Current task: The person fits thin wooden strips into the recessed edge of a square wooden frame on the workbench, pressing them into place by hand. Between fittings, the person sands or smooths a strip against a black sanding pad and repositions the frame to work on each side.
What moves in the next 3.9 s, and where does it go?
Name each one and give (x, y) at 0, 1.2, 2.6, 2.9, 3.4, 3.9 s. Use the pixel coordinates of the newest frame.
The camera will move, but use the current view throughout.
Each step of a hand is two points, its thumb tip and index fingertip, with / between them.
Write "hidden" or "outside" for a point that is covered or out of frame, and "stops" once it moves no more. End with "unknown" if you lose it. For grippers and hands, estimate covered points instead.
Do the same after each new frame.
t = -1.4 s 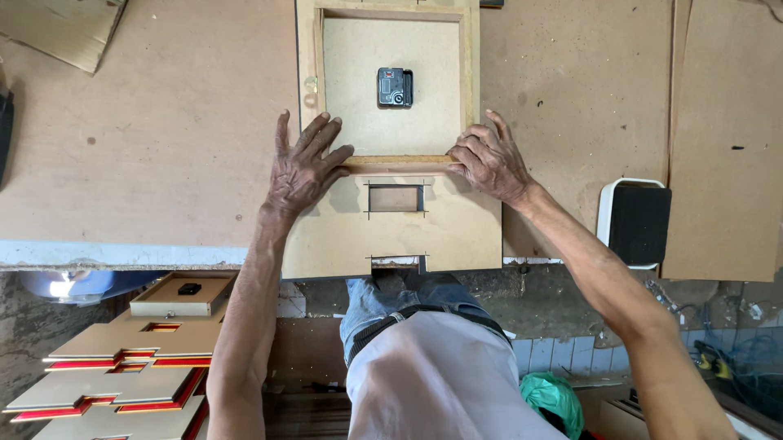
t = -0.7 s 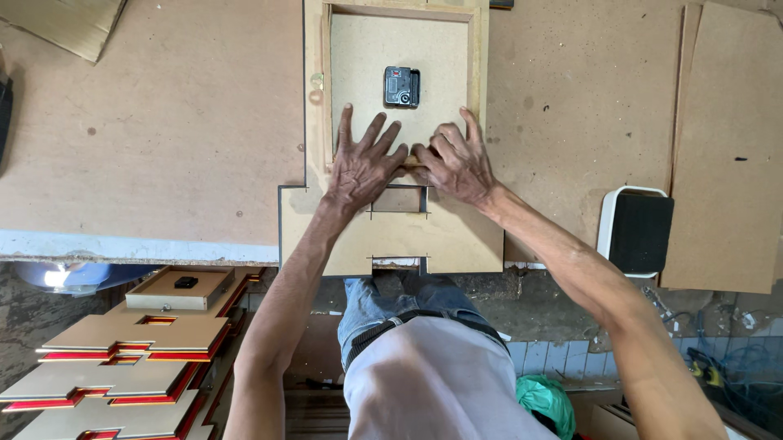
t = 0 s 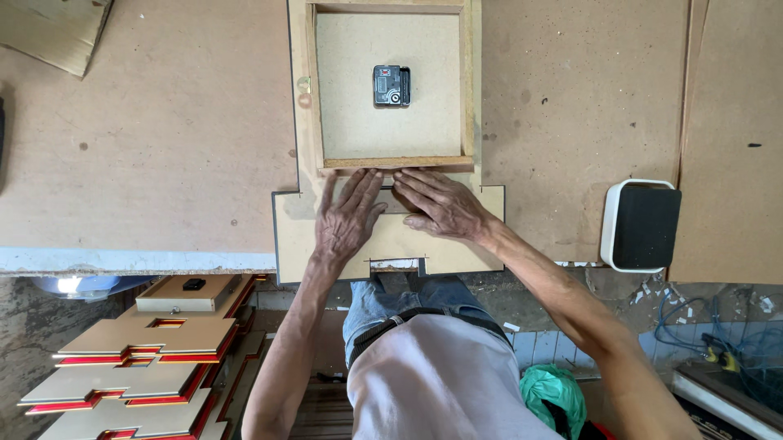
left hand: (386, 208)/(377, 174) (399, 187)/(398, 162) (429, 179)/(425, 168) (422, 181)/(424, 168) (431, 189)/(420, 166) (430, 190)/(422, 168)
right hand: (403, 226)/(396, 184) (429, 229)/(429, 204) (428, 206)/(432, 190) (427, 199)/(435, 185) (443, 200)/(446, 165) (584, 221)/(605, 203)

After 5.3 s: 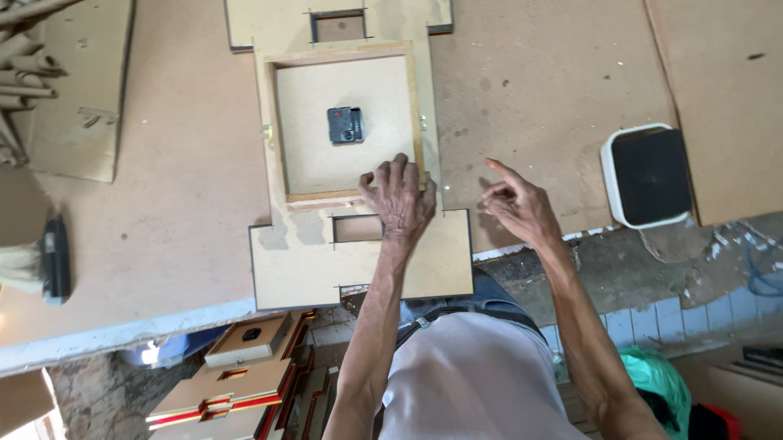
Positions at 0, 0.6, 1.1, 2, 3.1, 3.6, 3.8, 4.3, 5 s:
wooden clock frame panel: (345, 127) (345, 127) (350, 125) (344, 118) (367, 141) stops
thin brown strip: hidden hidden hidden hidden hidden hidden hidden (437, 219) (612, 300)
left hand: (427, 178)/(413, 167) (356, 197)/(343, 171) (304, 202)/(304, 180) (414, 162)/(411, 139) (119, 109)/(103, 98) (66, 45)/(7, 38) (75, 53)/(18, 44) (412, 213)/(420, 195) (621, 333)/(639, 288)
right hand: (491, 200)/(492, 165) (450, 209)/(443, 175) (462, 231)/(469, 195) (480, 263)/(485, 234) (409, 239)/(406, 225) (388, 231)/(385, 219) (393, 233)/(392, 221) (428, 247)/(455, 210) (619, 289)/(587, 267)

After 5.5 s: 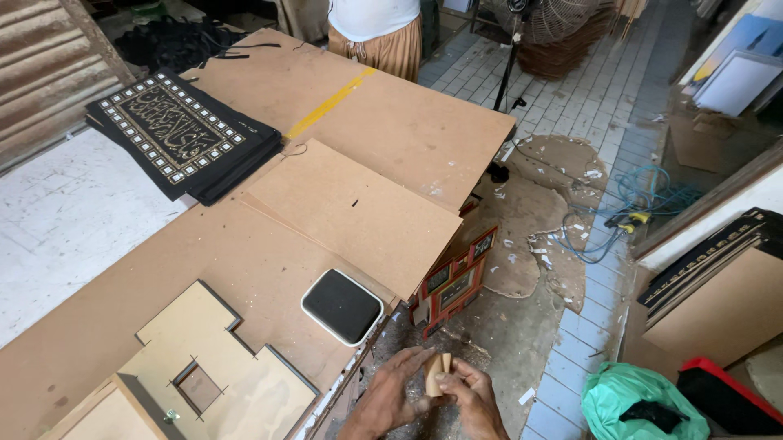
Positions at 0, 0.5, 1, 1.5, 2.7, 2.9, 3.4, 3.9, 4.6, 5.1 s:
thin brown strip: (437, 374) (385, 346) (343, 368) (354, 324) (344, 306) (339, 296) (328, 285) (327, 289) (322, 294) (327, 300)
left hand: (429, 404)/(429, 348) (378, 339)/(383, 327) (339, 367)/(333, 351) (344, 323)/(330, 304) (340, 308)/(327, 293) (332, 302)/(324, 289) (328, 296)/(319, 281) (325, 289)/(316, 274) (312, 296)/(310, 285) (366, 369)/(352, 309)
right hand: (443, 376)/(433, 363) (397, 368)/(394, 347) (358, 381)/(364, 369) (370, 336)/(375, 332) (342, 359)/(347, 312) (346, 330)/(335, 300) (314, 330)/(321, 286) (320, 361)/(330, 303) (312, 359)/(328, 301) (371, 356)/(377, 329)

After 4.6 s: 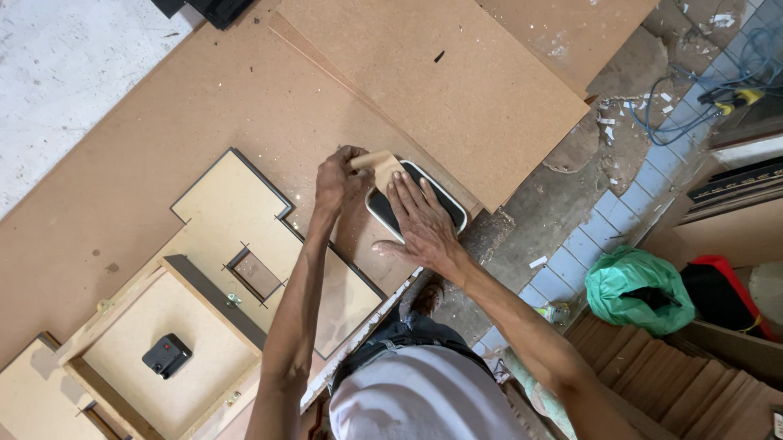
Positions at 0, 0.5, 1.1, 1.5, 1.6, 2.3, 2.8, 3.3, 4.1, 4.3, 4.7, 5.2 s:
thin brown strip: (384, 170) (393, 181) (395, 180) (399, 179) (407, 183) (447, 240) (457, 250) (461, 257) (474, 266) (472, 254) (450, 223) (348, 431)
left hand: (371, 168)/(367, 153) (434, 266)/(422, 197) (440, 263)/(424, 192) (443, 258)/(428, 190) (441, 258)/(429, 190) (429, 246)/(438, 210) (430, 241)/(445, 208) (432, 255)/(435, 203) (476, 227)/(432, 190) (473, 217)/(429, 181) (459, 232)/(428, 189) outside/(327, 418)
right hand: (373, 247)/(393, 182) (440, 252)/(449, 223) (431, 223)/(448, 223) (438, 229)/(449, 231) (446, 234)/(454, 235) (488, 283)/(491, 284) (500, 296)/(503, 299) (503, 308)/(506, 312) (506, 295)/(508, 298) (506, 276)/(505, 273) (480, 247)/(482, 237) (367, 426)/(369, 413)

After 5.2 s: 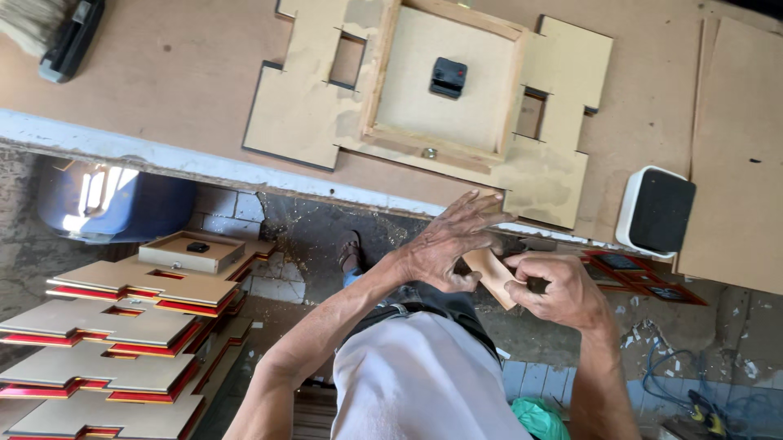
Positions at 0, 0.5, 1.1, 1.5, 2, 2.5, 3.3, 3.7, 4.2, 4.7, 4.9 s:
thin brown strip: (492, 274) (427, 186) (433, 169) (431, 167) (431, 168) (430, 170) (412, 161) (429, 162) (422, 167) stops
left hand: (476, 277)/(497, 249) (365, 168)/(362, 164) (375, 147)/(362, 134) (376, 141)/(365, 132) (375, 139)/(364, 133) (373, 147)/(360, 141) (376, 141)/(362, 133) (381, 147)/(366, 119) (387, 155)/(387, 134) (375, 160)/(376, 139) (372, 159)/(375, 139)
right hand: (509, 286)/(524, 280) (492, 202)/(497, 201) (494, 184)/(500, 185) (495, 182)/(502, 184) (494, 177)/(502, 178) (491, 176)/(501, 179) (382, 144)/(402, 114) (466, 162)/(480, 143) (462, 170)/(474, 160) (481, 179)/(479, 168) (481, 176)/(476, 168)

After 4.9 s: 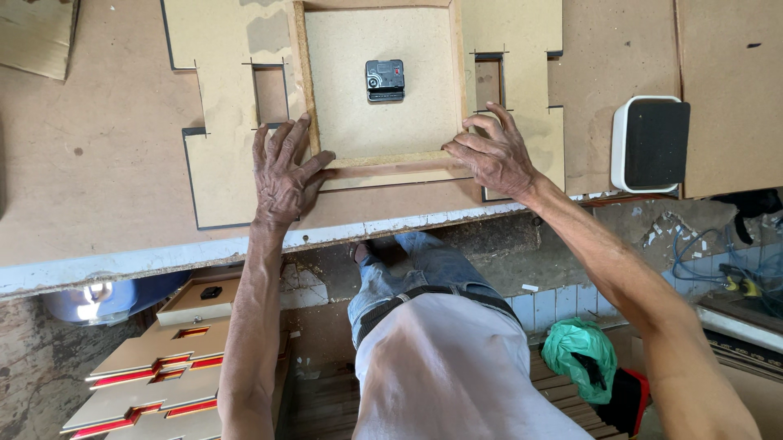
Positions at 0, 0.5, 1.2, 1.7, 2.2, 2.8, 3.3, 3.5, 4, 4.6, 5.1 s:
thin brown strip: (389, 171) (390, 168) (372, 167) (383, 166) (396, 172) (410, 173) (393, 167) (393, 167) (400, 167) (370, 179) (371, 179)
left hand: (335, 177)/(331, 156) (343, 168)/(334, 148) (345, 165)/(339, 145) (333, 162)/(339, 136) (363, 210)/(351, 176) (419, 204)/(401, 172) (333, 172)/(324, 147) (330, 171)/(329, 150) (372, 164)/(359, 152) (436, 171)/(437, 150) (442, 171)/(439, 156)
right hand: (453, 157)/(445, 151) (443, 166)/(435, 143) (365, 157)/(370, 138) (424, 166)/(421, 155) (440, 217)/(433, 174) (461, 199)/(458, 174) (462, 201)/(459, 172) (462, 202)/(459, 172) (461, 204)/(458, 174) (458, 201)/(454, 177) (457, 181)/(457, 162)

